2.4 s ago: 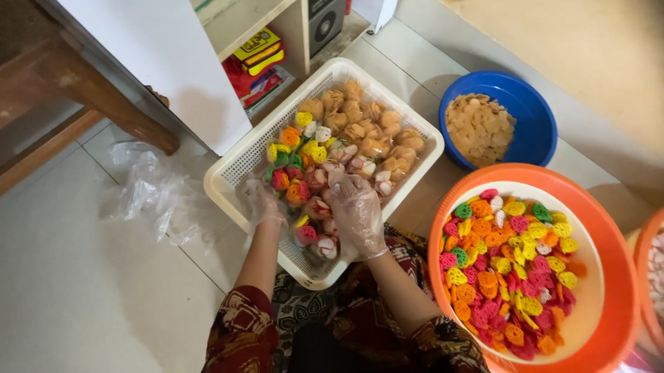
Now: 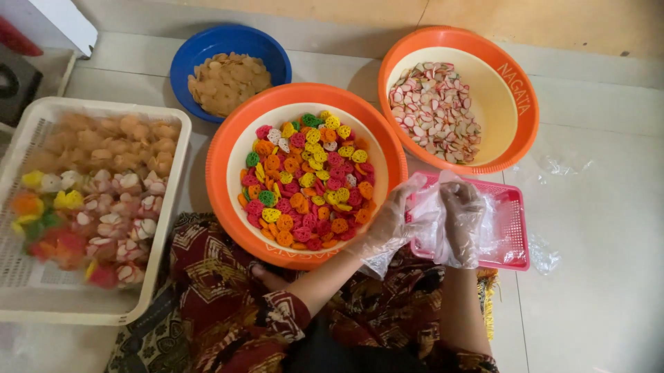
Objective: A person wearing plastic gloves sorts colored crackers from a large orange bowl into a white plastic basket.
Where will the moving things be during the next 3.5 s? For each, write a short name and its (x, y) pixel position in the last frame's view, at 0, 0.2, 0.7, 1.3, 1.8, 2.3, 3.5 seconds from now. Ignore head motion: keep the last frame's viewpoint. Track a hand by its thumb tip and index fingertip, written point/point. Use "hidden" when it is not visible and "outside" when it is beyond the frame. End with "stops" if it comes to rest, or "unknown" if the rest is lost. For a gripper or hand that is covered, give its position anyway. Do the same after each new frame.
clear plastic bag: (431, 207) (377, 206) (297, 218) (310, 222) (308, 247) (305, 256) (310, 250)
left hand: (435, 223)/(422, 178) (370, 199)/(379, 186) (280, 206)/(275, 195) (298, 204)/(289, 203) (305, 225)/(294, 237) (311, 233)/(313, 240) (317, 226)/(313, 227)
right hand: (435, 189)/(438, 192) (377, 191)/(384, 191) (321, 225)/(320, 224) (328, 230)/(330, 237) (311, 239)/(310, 227) (339, 236)/(322, 226) (316, 267)/(312, 268)

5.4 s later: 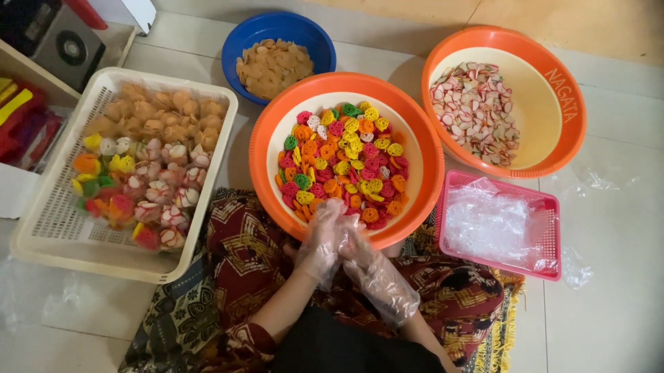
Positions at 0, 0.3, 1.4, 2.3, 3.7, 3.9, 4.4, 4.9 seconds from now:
clear plastic bag: (342, 230) (336, 223) (330, 219) (316, 217) (308, 212) (310, 213) (313, 211) (306, 205)
pink crackers: hidden hidden hidden hidden (340, 214) (342, 208) (319, 212) (294, 202)
left hand: (314, 217)/(332, 201) (320, 200)/(322, 190) (294, 199)/(323, 189) (282, 189)/(297, 183) (272, 185)/(289, 186) stops
right hand: (342, 264)/(343, 228) (354, 254)/(347, 228) (336, 248)/(329, 222) (362, 221)/(353, 213) (329, 225)/(332, 219) (339, 218)/(343, 211) (311, 220)/(333, 200) (318, 208)/(306, 198)

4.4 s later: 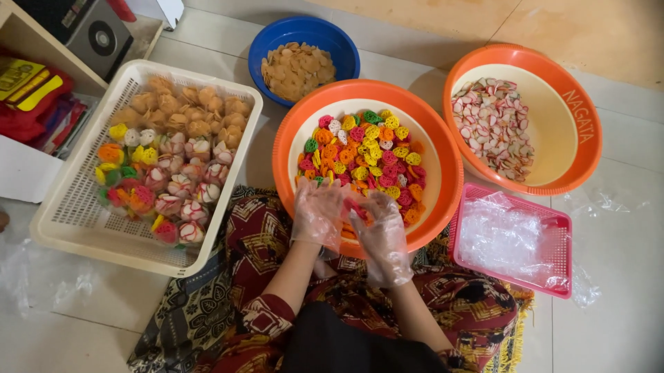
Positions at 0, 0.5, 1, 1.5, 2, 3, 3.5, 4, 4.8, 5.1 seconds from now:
pink crackers: (351, 205) (321, 196) (328, 202) (321, 205) (325, 204) (318, 204) (316, 207) (319, 207) (315, 205) (322, 214)
orange crackers: hidden hidden hidden hidden (371, 193) (334, 197) (334, 201) (336, 200) (330, 198) (334, 208)
left hand: (300, 180)/(316, 183) (300, 180)/(314, 183) (314, 178)/(336, 172) (293, 181)/(333, 171) (301, 176)/(340, 173) (303, 174)/(337, 173) (303, 176)/(336, 177) (303, 174)/(335, 177) (300, 177)/(329, 177) (323, 190)/(333, 179)
right hand: (343, 212)/(363, 195) (348, 202)/(337, 191) (376, 181)/(365, 175) (352, 190)/(345, 189) (367, 192)/(365, 195) (398, 172)/(396, 172) (379, 199)/(386, 185) (378, 189)/(381, 185) (364, 181)/(361, 175) (363, 191)/(358, 197)

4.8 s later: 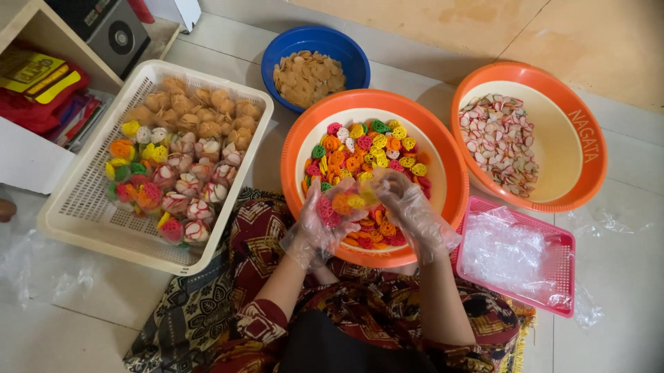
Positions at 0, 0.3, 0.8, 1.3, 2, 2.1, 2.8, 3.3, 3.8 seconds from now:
clear plastic bag: (347, 201) (350, 203) (350, 206) (350, 204) (344, 201) (339, 199) (332, 183) (335, 183) (342, 185)
pink crackers: (326, 210) (333, 219) (332, 220) (331, 216) (324, 217) (320, 214) (317, 195) (321, 194) (323, 196)
yellow crackers: (362, 197) (354, 200) (353, 205) (346, 204) (336, 208) (331, 205) (330, 188) (333, 188) (336, 191)
left hand: (313, 181)/(341, 184) (335, 196)/(345, 186) (344, 194)/(355, 177) (330, 182)/(348, 185) (320, 186)/(347, 183) (308, 182)/(340, 181) (303, 170)/(332, 177) (301, 171)/(341, 168) (307, 169)/(340, 169)
right hand: (377, 188)/(374, 183) (377, 198)/(371, 203) (359, 199)/(359, 215) (361, 193)/(353, 197) (382, 173)/(374, 183) (393, 168)/(385, 176) (349, 153)/(347, 139) (352, 170)/(347, 148) (379, 183)/(380, 180)

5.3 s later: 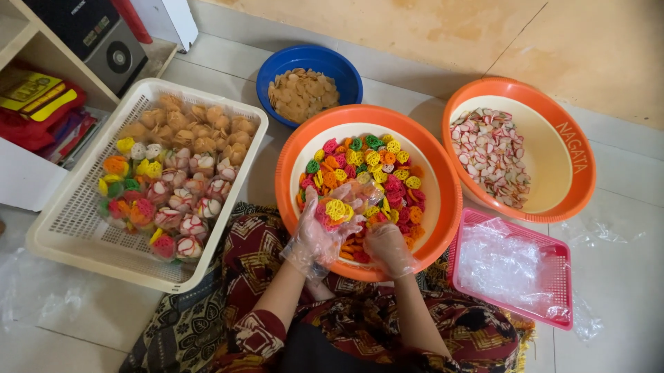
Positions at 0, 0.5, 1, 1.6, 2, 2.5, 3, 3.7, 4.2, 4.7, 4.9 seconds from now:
orange crackers: hidden hidden hidden hidden hidden hidden (335, 226) (331, 231) (325, 232) (323, 229) (321, 227)
yellow crackers: (338, 210) (338, 211) (338, 215) (339, 216) (334, 219) (334, 211) (332, 212) (334, 217) (329, 220) stops
white crackers: hidden hidden hidden (401, 209) (361, 207) (357, 207) (354, 208) (350, 209) (347, 213) stops
left hand: (312, 192)/(341, 189) (309, 191)/(343, 188) (313, 191)/(345, 187) (313, 191)/(346, 188) (310, 190)/(342, 192) (322, 201)/(340, 192) (324, 203)/(341, 204) (321, 206)/(337, 196) (309, 201)/(339, 194) stops
right hand: (365, 235)/(368, 246) (371, 245)/(373, 254) (363, 250)/(364, 242) (398, 208)/(404, 207) (361, 195)/(361, 195) (368, 201)/(360, 200) (357, 203)/(348, 193) (373, 187)/(364, 186) (372, 214)/(370, 214) (363, 210)/(374, 197) (368, 205)/(365, 204)

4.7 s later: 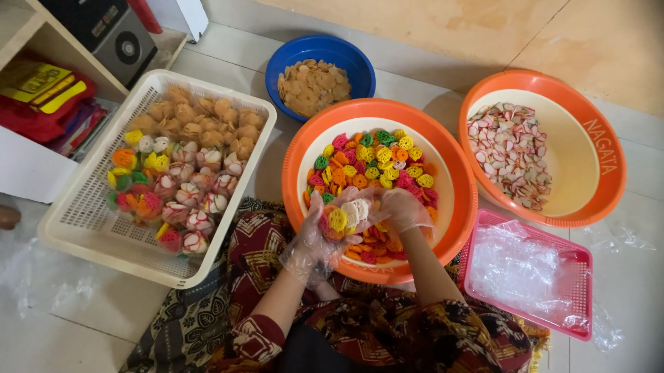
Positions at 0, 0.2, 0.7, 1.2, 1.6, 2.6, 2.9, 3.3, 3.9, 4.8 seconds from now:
green crackers: hidden hidden hidden hidden hidden (417, 223) (396, 204) (363, 211) (367, 215) (359, 216)
left hand: (318, 201)/(349, 190) (316, 199)/(348, 190) (320, 193)/(353, 186) (324, 190)/(356, 184) (318, 188)/(354, 185) (323, 197)/(356, 189) (321, 198)/(352, 195) (316, 194)/(348, 191) (336, 200)/(354, 192) (326, 191)/(361, 194)
right hand: (373, 209)/(384, 196) (379, 205)/(376, 203) (382, 166)/(387, 162) (364, 189)/(365, 188) (376, 218)/(384, 221) (417, 200)/(414, 207) (389, 187)/(393, 189) (383, 173)/(390, 178) (388, 200)/(383, 205) (381, 189)/(382, 200)

